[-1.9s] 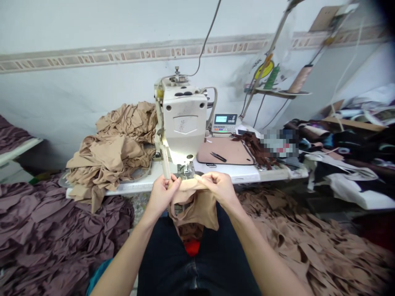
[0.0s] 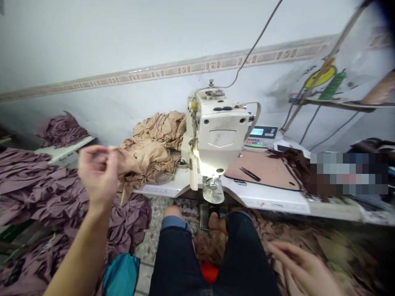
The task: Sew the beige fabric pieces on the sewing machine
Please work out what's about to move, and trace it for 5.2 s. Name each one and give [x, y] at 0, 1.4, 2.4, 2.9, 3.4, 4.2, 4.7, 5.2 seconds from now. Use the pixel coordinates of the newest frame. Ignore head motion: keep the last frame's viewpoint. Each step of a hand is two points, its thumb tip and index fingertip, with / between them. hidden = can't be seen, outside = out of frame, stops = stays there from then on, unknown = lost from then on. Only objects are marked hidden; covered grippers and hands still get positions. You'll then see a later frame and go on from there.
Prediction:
beige fabric piece: [128, 161] [226, 263] [212, 230] [215, 220] [222, 211] [205, 208] [214, 257] [221, 250]
left hand: [118, 152]/[108, 149] [214, 253]/[208, 259] [201, 207]/[204, 214] [208, 190]/[201, 193] [212, 182]/[204, 179] [194, 195]/[192, 200] [216, 234]/[215, 234] [208, 235]/[211, 228]
right hand: [268, 248]/[271, 248] [219, 253]/[217, 251] [225, 207]/[226, 217] [228, 192]/[230, 201] [231, 185]/[234, 194] [212, 209]/[210, 219] [220, 257]/[227, 269] [224, 234]/[226, 243]

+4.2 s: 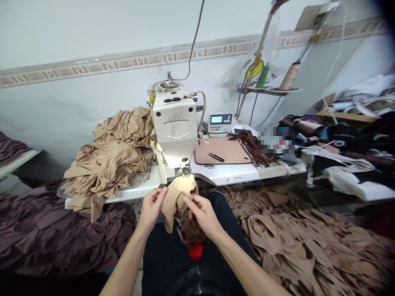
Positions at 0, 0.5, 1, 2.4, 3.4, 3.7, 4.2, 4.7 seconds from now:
beige fabric piece: [180, 200] [193, 241] [198, 232] [193, 197] [197, 207] [250, 225] hidden hidden
beige fabric piece: hidden hidden hidden hidden [103, 171] [97, 174] [195, 233] [208, 258]
left hand: [167, 190]/[168, 196] [192, 220]/[192, 220] [186, 223]/[188, 215] [180, 175]/[174, 174] [108, 182]/[109, 182] [81, 161]/[75, 162] [177, 215]/[179, 213] [201, 262]/[195, 268]
right hand: [184, 199]/[186, 208] [197, 239]/[204, 246] [198, 218]/[202, 225] [198, 173]/[201, 180] [212, 215]/[220, 225] [251, 194]/[255, 192] [171, 245]/[179, 246] [204, 256]/[205, 258]

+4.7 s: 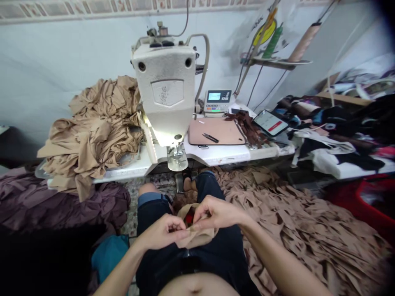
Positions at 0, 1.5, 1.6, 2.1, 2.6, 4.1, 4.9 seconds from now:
beige fabric piece: [197, 230] [180, 189] [180, 186] [186, 176] [172, 184] [188, 206] [185, 184]
left hand: [190, 234]/[184, 238] [168, 170]/[168, 176] [168, 166]/[165, 173] [172, 153]/[165, 154] [157, 172]/[156, 175] [175, 194]/[176, 200] [169, 170]/[170, 177]
right hand: [193, 230]/[194, 231] [191, 163]/[191, 170] [192, 161]/[192, 167] [195, 154]/[194, 157] [200, 175]/[197, 183] [189, 192]/[191, 198] [192, 164]/[193, 170]

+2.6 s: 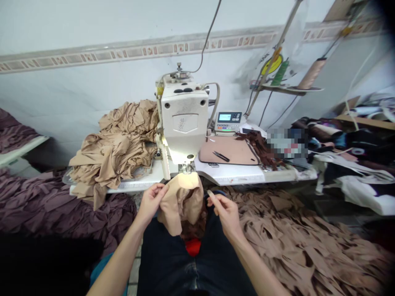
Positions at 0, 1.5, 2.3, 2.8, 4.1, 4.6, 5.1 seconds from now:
beige fabric piece: [183, 201] [198, 227] [196, 202] [197, 193] hidden hidden hidden
beige fabric piece: hidden hidden hidden hidden [102, 172] [147, 197] [180, 239]
left hand: [168, 187]/[167, 190] [185, 211]/[185, 218] [181, 186]/[181, 194] [182, 172]/[177, 170] [108, 173]/[107, 170] [151, 192]/[154, 188] [174, 217]/[177, 218]
right hand: [211, 194]/[207, 202] [199, 210]/[201, 218] [203, 182]/[204, 189] [206, 173]/[207, 177] unknown

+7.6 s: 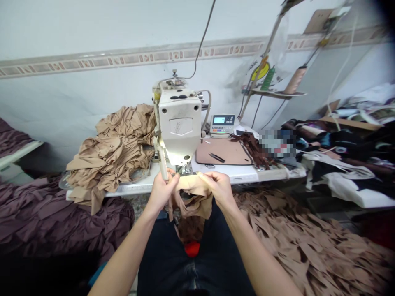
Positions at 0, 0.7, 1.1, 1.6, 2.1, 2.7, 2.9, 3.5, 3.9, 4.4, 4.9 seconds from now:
beige fabric piece: [193, 196] [175, 195] [180, 202] [198, 254] [195, 233] [189, 216] [190, 210] [192, 196] [186, 198] [197, 203] hidden
left hand: [180, 174]/[174, 174] [163, 188]/[161, 192] [170, 199]/[171, 205] [192, 219]/[193, 226] [187, 221]/[186, 225] [179, 199]/[181, 201] [179, 188]/[180, 194] [180, 172]/[175, 172] [173, 190]/[173, 191] [117, 169]/[116, 168] [83, 155]/[78, 158]
right hand: [199, 173]/[201, 180] [206, 189]/[198, 198] [184, 197]/[184, 205] [198, 259]/[201, 258] [194, 219]/[199, 225] [198, 195]/[198, 201] [197, 185]/[198, 190] [200, 172]/[200, 177] [205, 199]/[207, 209] [214, 208]/[216, 217] unknown

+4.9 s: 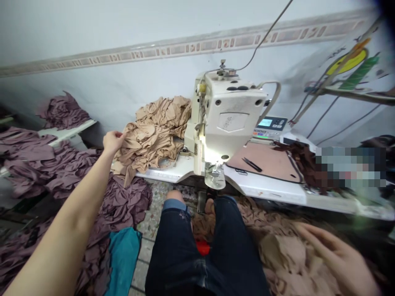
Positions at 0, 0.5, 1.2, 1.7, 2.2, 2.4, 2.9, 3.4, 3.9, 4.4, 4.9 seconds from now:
beige fabric piece: [128, 141] [150, 161] [212, 237] [214, 218] [217, 226] [217, 233] [215, 238] [208, 220] [210, 213] [211, 207] [217, 196]
left hand: [124, 135]/[121, 137] [157, 161]/[153, 155] [204, 222]/[200, 226] [212, 218]/[205, 195] [217, 221]/[214, 204] [212, 218]/[211, 202] [211, 231]/[211, 231] [203, 204]/[208, 200] [200, 193]/[206, 197] [206, 182]/[204, 189] [211, 171]/[203, 170]

